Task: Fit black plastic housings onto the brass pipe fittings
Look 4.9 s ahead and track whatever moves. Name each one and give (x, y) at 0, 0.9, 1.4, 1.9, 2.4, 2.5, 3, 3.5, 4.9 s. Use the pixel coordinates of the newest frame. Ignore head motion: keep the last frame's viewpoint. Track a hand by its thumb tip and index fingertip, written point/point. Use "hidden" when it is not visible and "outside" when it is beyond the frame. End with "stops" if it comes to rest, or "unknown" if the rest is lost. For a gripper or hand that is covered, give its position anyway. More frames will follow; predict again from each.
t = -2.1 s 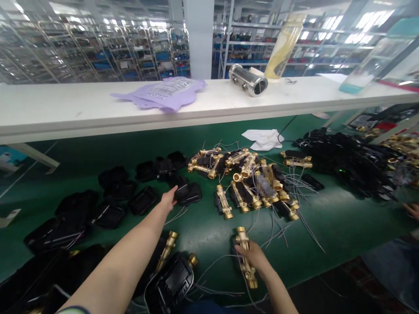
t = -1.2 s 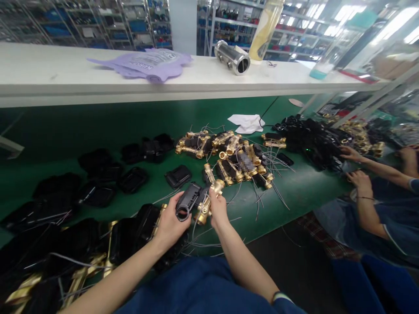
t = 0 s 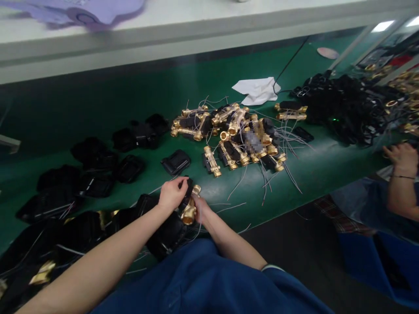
brass pipe fitting with wires: (191, 206) (198, 193) (196, 188) stops
bunch of brass fittings with black housings: (164, 229) (164, 229) (164, 229) (164, 229) (133, 224) (128, 229) (154, 242) (158, 241) (173, 231)
bunch of brass fittings with black housings: (82, 240) (82, 240) (82, 240) (82, 240) (82, 240) (82, 240) (82, 240) (87, 262) (84, 273)
left hand: (186, 178)/(189, 176) (171, 239)/(183, 218) (178, 220)/(189, 218) (180, 213)/(182, 211) (106, 285)/(117, 264) (129, 275)/(139, 255) (130, 289)/(133, 275) (120, 287)/(123, 287) (9, 281)/(9, 294)
right hand: (190, 190)/(187, 194) (200, 197)/(203, 200) (200, 220)/(194, 214) (174, 233)/(178, 222) (152, 217)/(157, 222) (146, 215)/(156, 219) (156, 221)/(176, 219) (163, 226)/(182, 223) (181, 204)/(194, 208)

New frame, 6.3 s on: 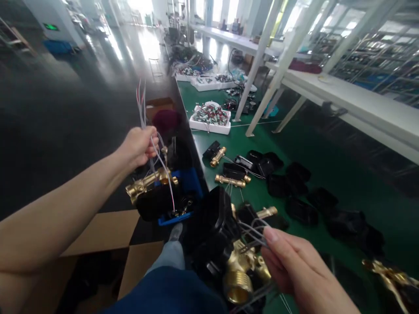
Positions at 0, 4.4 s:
right hand: (268, 233)/(271, 265) (261, 245)/(263, 247)

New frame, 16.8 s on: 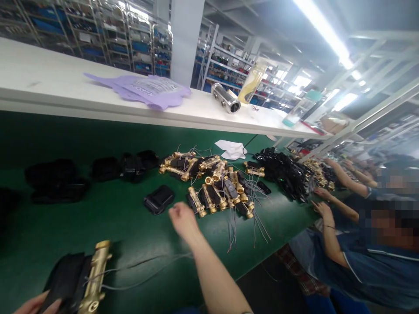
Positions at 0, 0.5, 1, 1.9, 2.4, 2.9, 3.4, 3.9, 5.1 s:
brass pipe fitting with wires: hidden hidden (196, 208) (170, 267) (170, 264) (158, 261) (155, 267) (151, 279) hidden
black plastic housing: (159, 200) (159, 200) (159, 200) (158, 198) (96, 240) (115, 275) (112, 279) (130, 274) hidden
right hand: (173, 211)/(175, 208) (216, 164)/(215, 167) (204, 202)/(206, 209) (179, 246)/(179, 248) (165, 253)/(167, 256) (156, 244)/(152, 251) (152, 253)/(146, 261) (148, 260)/(141, 269) (129, 242)/(130, 244)

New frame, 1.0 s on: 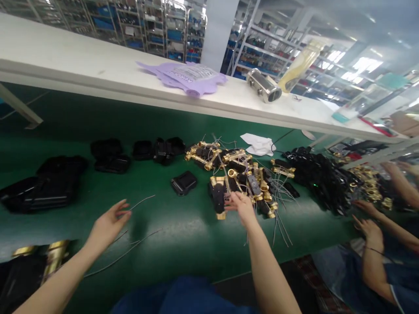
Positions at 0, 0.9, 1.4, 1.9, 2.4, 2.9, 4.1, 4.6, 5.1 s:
brass pipe fitting with wires: (219, 197) (191, 243) (190, 240) (182, 235) (179, 239) (176, 248) hidden (103, 247) (101, 247)
black plastic housing: (184, 183) (185, 182) (139, 206) (152, 236) (150, 238) (161, 238) hidden (79, 253) (75, 260)
brass pipe fitting with wires: (217, 191) (217, 191) (217, 191) (217, 191) (217, 191) (217, 191) (217, 191) (216, 187) (187, 214)
left hand: (141, 207)/(138, 198) (184, 183)/(176, 182) (131, 203)/(128, 196) (150, 257)/(150, 228) (146, 260)/(149, 229) (164, 248)/(164, 227) unknown
right hand: (230, 192)/(230, 199) (201, 227)/(201, 229) (188, 230)/(190, 233) (183, 221)/(179, 226) (179, 227)/(174, 232) (176, 232)/(170, 237) (161, 214)/(162, 215) (209, 181)/(213, 183) (171, 211)/(178, 212)

